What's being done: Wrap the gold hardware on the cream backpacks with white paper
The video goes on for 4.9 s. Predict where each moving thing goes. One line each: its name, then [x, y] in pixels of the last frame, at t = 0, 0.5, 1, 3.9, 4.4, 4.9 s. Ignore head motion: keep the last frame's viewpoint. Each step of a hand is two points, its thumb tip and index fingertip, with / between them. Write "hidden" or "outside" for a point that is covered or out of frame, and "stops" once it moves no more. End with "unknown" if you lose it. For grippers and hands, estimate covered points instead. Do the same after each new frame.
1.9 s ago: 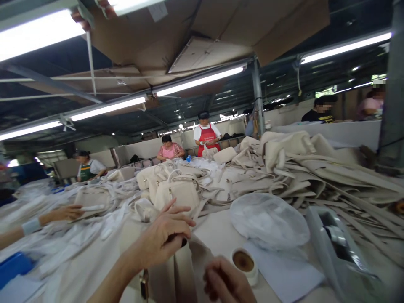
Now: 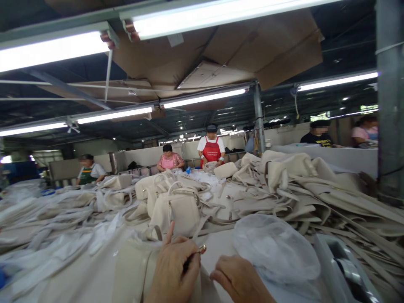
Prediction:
cream backpack: [148, 271] [148, 273] [148, 274] [168, 285] [159, 275] [164, 281]
cream strap tag with gold ring: hidden hidden hidden hidden [150, 283] [161, 287]
left hand: [194, 255]/[197, 272] [194, 258]/[196, 273] [193, 249]/[197, 267] [143, 226]/[157, 227] [146, 228]/[153, 225] [157, 221]/[163, 230]
right hand: [215, 266]/[216, 279] [206, 251]/[201, 263] [219, 266]/[226, 279] unknown

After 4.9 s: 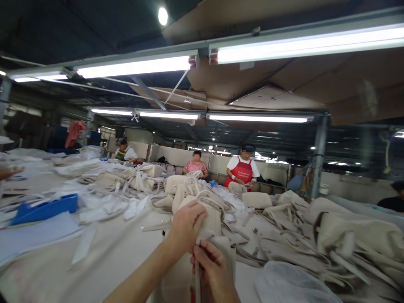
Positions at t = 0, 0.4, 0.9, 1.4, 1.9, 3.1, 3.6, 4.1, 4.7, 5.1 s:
cream backpack: [201, 268] [197, 284] [194, 291] [196, 289] [197, 288] [197, 274] [198, 271] [198, 279] [199, 258] [198, 260]
cream strap tag with gold ring: [198, 271] [194, 270] [186, 275] [193, 272] [195, 274] [199, 262] [194, 270] [189, 282] [195, 259] [194, 250]
left hand: [203, 215]/[206, 224] [194, 274]/[189, 273] [187, 281]/[181, 286] [185, 290]/[182, 286] [199, 278]/[187, 282] [194, 292]/[199, 284] [191, 252]/[192, 265] [198, 258]/[195, 266] [204, 243]/[200, 241] [204, 246]/[201, 240]
right hand: [196, 245]/[194, 243] [190, 285]/[186, 283] [188, 281]/[190, 274] [191, 282]/[199, 281] [200, 280]/[197, 283] [197, 282]/[195, 277] [190, 290]/[190, 271] unknown

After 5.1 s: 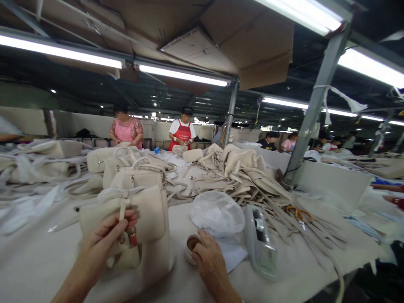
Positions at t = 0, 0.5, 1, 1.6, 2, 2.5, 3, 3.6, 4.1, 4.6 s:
cream backpack: [126, 236] [127, 243] [126, 244] [125, 243] [124, 244] [124, 235] [120, 233] [120, 235] [115, 242] [122, 237]
cream strap tag with gold ring: [120, 229] [119, 232] [117, 232] [117, 231] [118, 219] [120, 213] [114, 212] [102, 216] [100, 232] [108, 242]
white paper sheet: [231, 255] [218, 259] [219, 257] [219, 255] [210, 233] [58, 302] [67, 282] [75, 298] [50, 297] outside
left hand: [130, 220]/[131, 213] [128, 222]/[131, 216] [128, 220]/[130, 216] [128, 218]/[132, 214] [126, 215]/[133, 213] [131, 230]/[133, 209] [121, 228]/[128, 208] [113, 211]/[113, 214] [103, 232]/[106, 227] [113, 234]/[101, 241]
right hand: [197, 251]/[195, 252] [219, 257]/[216, 257] [222, 251]/[222, 255] [225, 246]/[227, 252] [227, 232]/[226, 231] [155, 256]/[145, 264] [161, 228]/[163, 219] [149, 249]/[142, 243] [115, 220]/[127, 226] [115, 223]/[116, 227]

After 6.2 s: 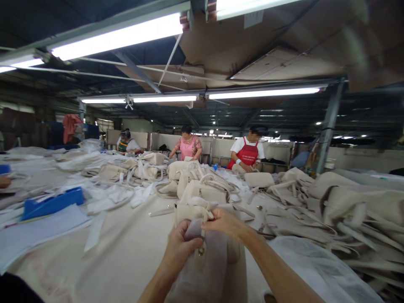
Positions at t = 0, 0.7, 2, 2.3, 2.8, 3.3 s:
cream strap tag with gold ring: [201, 247] hidden [217, 255] stops
white paper sheet: [207, 265] [215, 264] [222, 256] stops
left hand: [203, 242]/[200, 231] [209, 242]/[206, 253] [221, 242]/[216, 247] [225, 257]/[223, 250] [225, 248]/[225, 248] [223, 246]/[224, 248]

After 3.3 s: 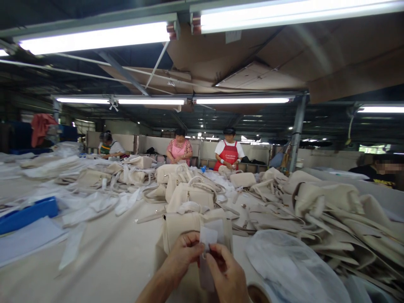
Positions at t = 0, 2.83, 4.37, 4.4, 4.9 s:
cream strap tag with gold ring: [204, 254] [196, 229] stops
white paper sheet: [208, 256] [196, 257] [202, 261] [202, 264] [201, 255]
left hand: [209, 244]/[211, 247] [199, 234]/[199, 241] [198, 235]/[193, 234] [199, 234]/[193, 233] [199, 230]/[195, 232]

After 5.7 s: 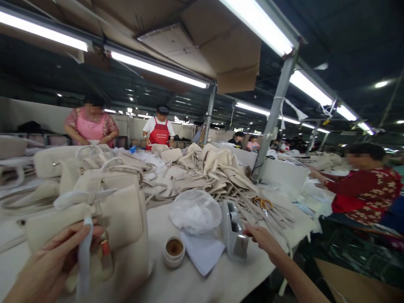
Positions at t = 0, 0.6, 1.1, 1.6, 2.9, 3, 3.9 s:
cream backpack: [95, 248] [86, 247] [90, 252] [93, 247] [87, 250] [86, 251] [89, 247]
cream strap tag with gold ring: [88, 229] [81, 224] [96, 226] [93, 229] [87, 228] [87, 228] [89, 234]
white paper sheet: [85, 259] [76, 257] [95, 240] [91, 247] [83, 262] [81, 263] [82, 268]
left hand: [91, 231]/[91, 226] [97, 223]/[92, 226] [97, 224]/[101, 233] [96, 235]/[88, 227] [89, 238]/[77, 245] [86, 238]/[75, 245] [83, 248]/[82, 247]

